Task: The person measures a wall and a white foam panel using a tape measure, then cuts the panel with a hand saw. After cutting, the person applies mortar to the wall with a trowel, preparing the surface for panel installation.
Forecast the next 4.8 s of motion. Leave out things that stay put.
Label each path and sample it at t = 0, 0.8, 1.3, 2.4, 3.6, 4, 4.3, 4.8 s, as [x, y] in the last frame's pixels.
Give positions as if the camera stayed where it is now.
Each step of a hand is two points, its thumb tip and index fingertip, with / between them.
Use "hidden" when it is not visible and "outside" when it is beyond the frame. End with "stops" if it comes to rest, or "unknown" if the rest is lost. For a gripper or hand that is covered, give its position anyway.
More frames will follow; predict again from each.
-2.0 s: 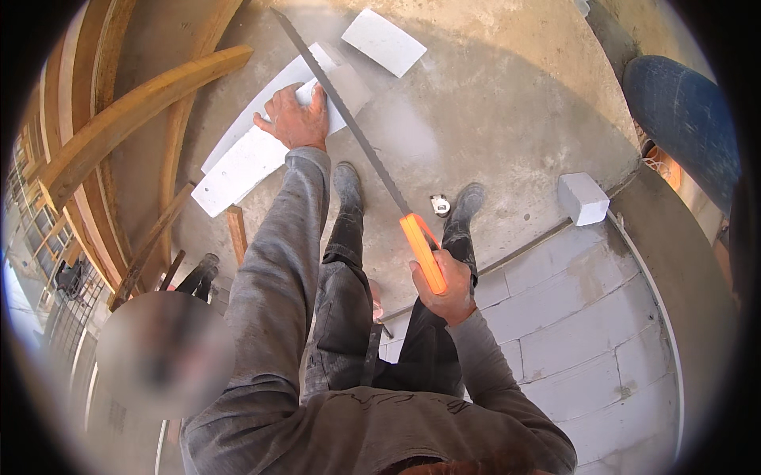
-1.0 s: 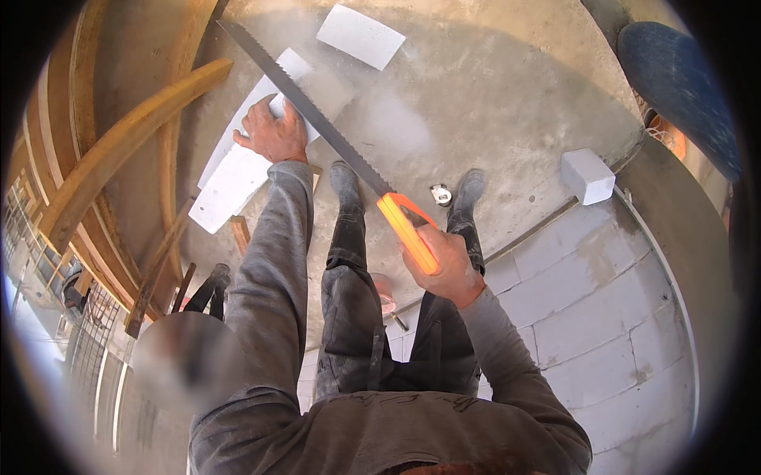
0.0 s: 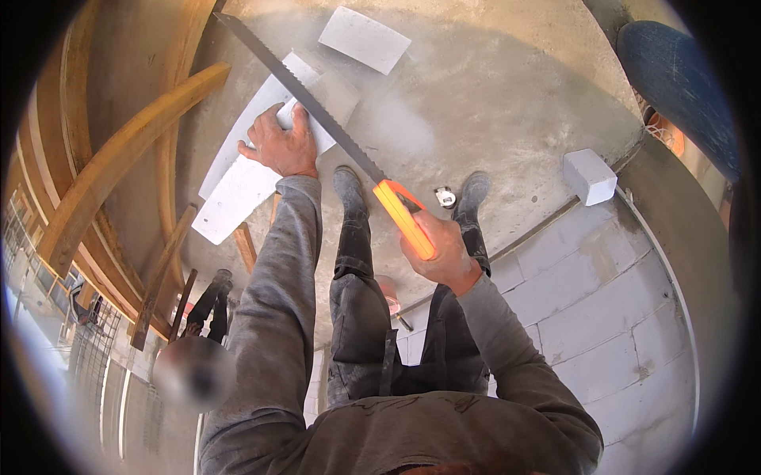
hand saw with orange handle: [342, 140] [334, 75] [337, 109] [515, 72] stops
left hand: [303, 109]/[283, 110] [304, 105]/[285, 106] [298, 106]/[281, 107] [318, 307]/[304, 297] [448, 349]/[452, 339] [411, 364]/[416, 357] [401, 332]/[412, 325] [390, 292]/[396, 284]
right hand: [391, 215]/[400, 208] [374, 149]/[379, 142] [382, 170]/[388, 163] [506, 237]/[509, 199] [240, 243]/[193, 218] [269, 304]/[246, 284] [263, 309]/[256, 299] [249, 306]/[245, 296]

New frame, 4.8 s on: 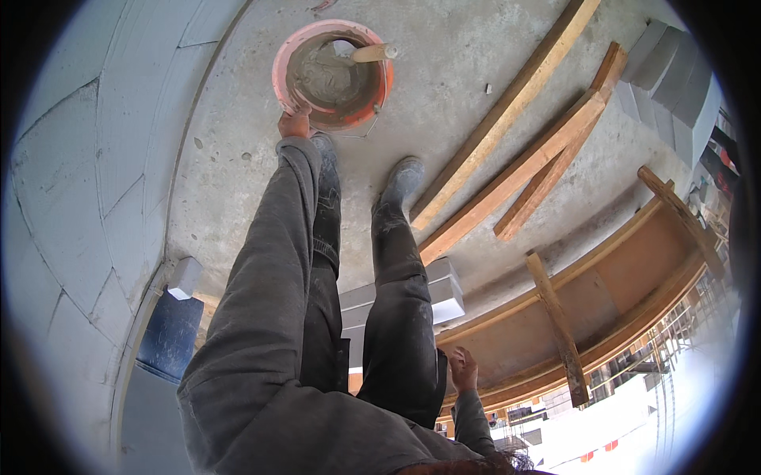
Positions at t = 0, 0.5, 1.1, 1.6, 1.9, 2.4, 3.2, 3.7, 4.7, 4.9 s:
pink-orange mortar bucket: [333, 75] [356, 262] hidden hidden hidden hidden hidden hidden hidden hidden
trowel with wooden handle: [354, 53] [421, 244] hidden hidden hidden hidden hidden hidden hidden hidden
left hand: [311, 102]/[304, 100] [272, 274]/[280, 251] unknown
right hand: [452, 356]/[457, 347] [476, 298]/[497, 252] unknown

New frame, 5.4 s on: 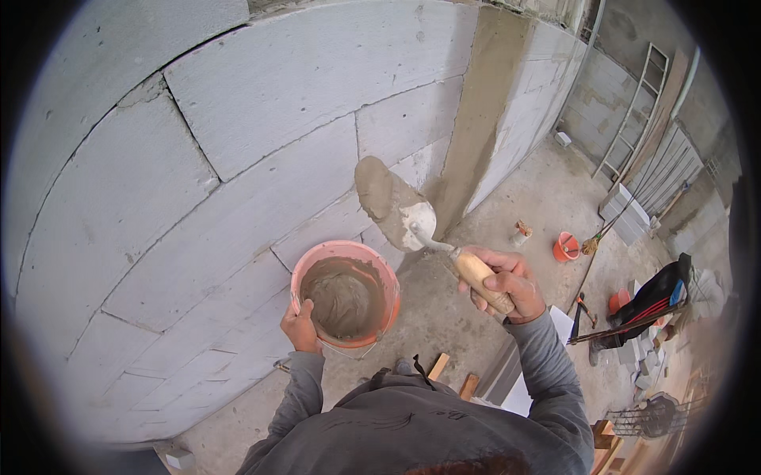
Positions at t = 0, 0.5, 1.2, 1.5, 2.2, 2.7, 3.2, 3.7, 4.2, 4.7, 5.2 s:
pink-orange mortar bucket: [345, 293] [323, 321] [326, 329] [324, 318] [344, 296] [314, 319] [307, 345] [316, 345] [334, 323] [360, 296] [360, 301]
trowel with wooden handle: [433, 243] outside outside [399, 21] [360, 331] [432, 119] outside [309, 12] [378, 290] [383, 291] [396, 302]
left hand: [309, 304]/[305, 292] [295, 339]/[289, 327] [298, 342]/[293, 332] [295, 330]/[291, 320] [312, 299]/[310, 298] [277, 336]/[273, 325] [278, 362]/[272, 350] [287, 361]/[279, 348] [298, 339]/[295, 331] [328, 310]/[321, 305] [323, 318]/[313, 308]
right hand: [492, 276]/[464, 248] [477, 40]/[461, 19] [429, 51]/[401, 24] [457, 120]/[426, 68] [390, 345]/[373, 332] [468, 216]/[456, 163] [421, 36]/[395, 9] [370, 74]/[333, 41] [426, 303]/[401, 283] [409, 277]/[401, 272] [419, 312]/[407, 296]

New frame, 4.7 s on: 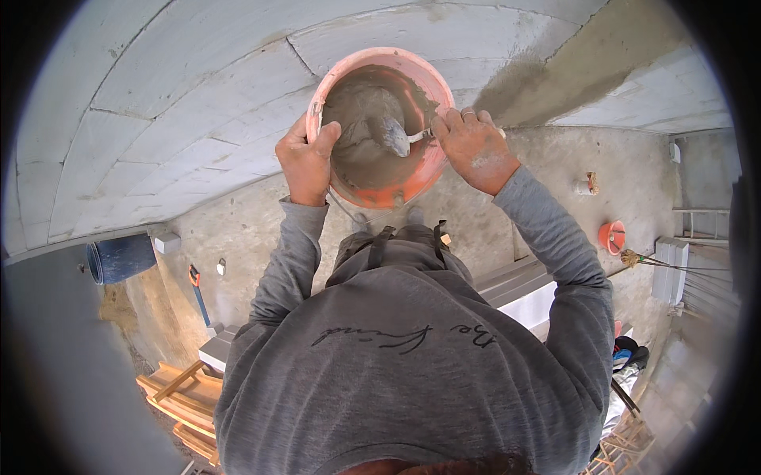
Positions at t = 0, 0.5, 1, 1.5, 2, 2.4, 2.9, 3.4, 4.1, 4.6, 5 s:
pink-orange mortar bucket: [382, 127] [380, 133] [317, 158] [295, 193] [283, 207] [286, 207] [332, 160] [360, 138] [288, 178] [278, 201] [275, 212]
trowel with wooden handle: [416, 137] [421, 157] hidden hidden hidden hidden [383, 131] [376, 172] hidden hidden hidden
left hand: [334, 126]/[330, 117] [322, 133]/[319, 118] [272, 172]/[269, 157] [259, 220]/[253, 208] [250, 241]/[245, 229] [256, 236]/[248, 224] [280, 178]/[276, 163] [299, 150]/[293, 135] [247, 208]/[240, 197] [245, 235]/[240, 225] [245, 249]/[241, 239]
right hand: [456, 139]/[450, 127] [442, 185]/[438, 158] unknown

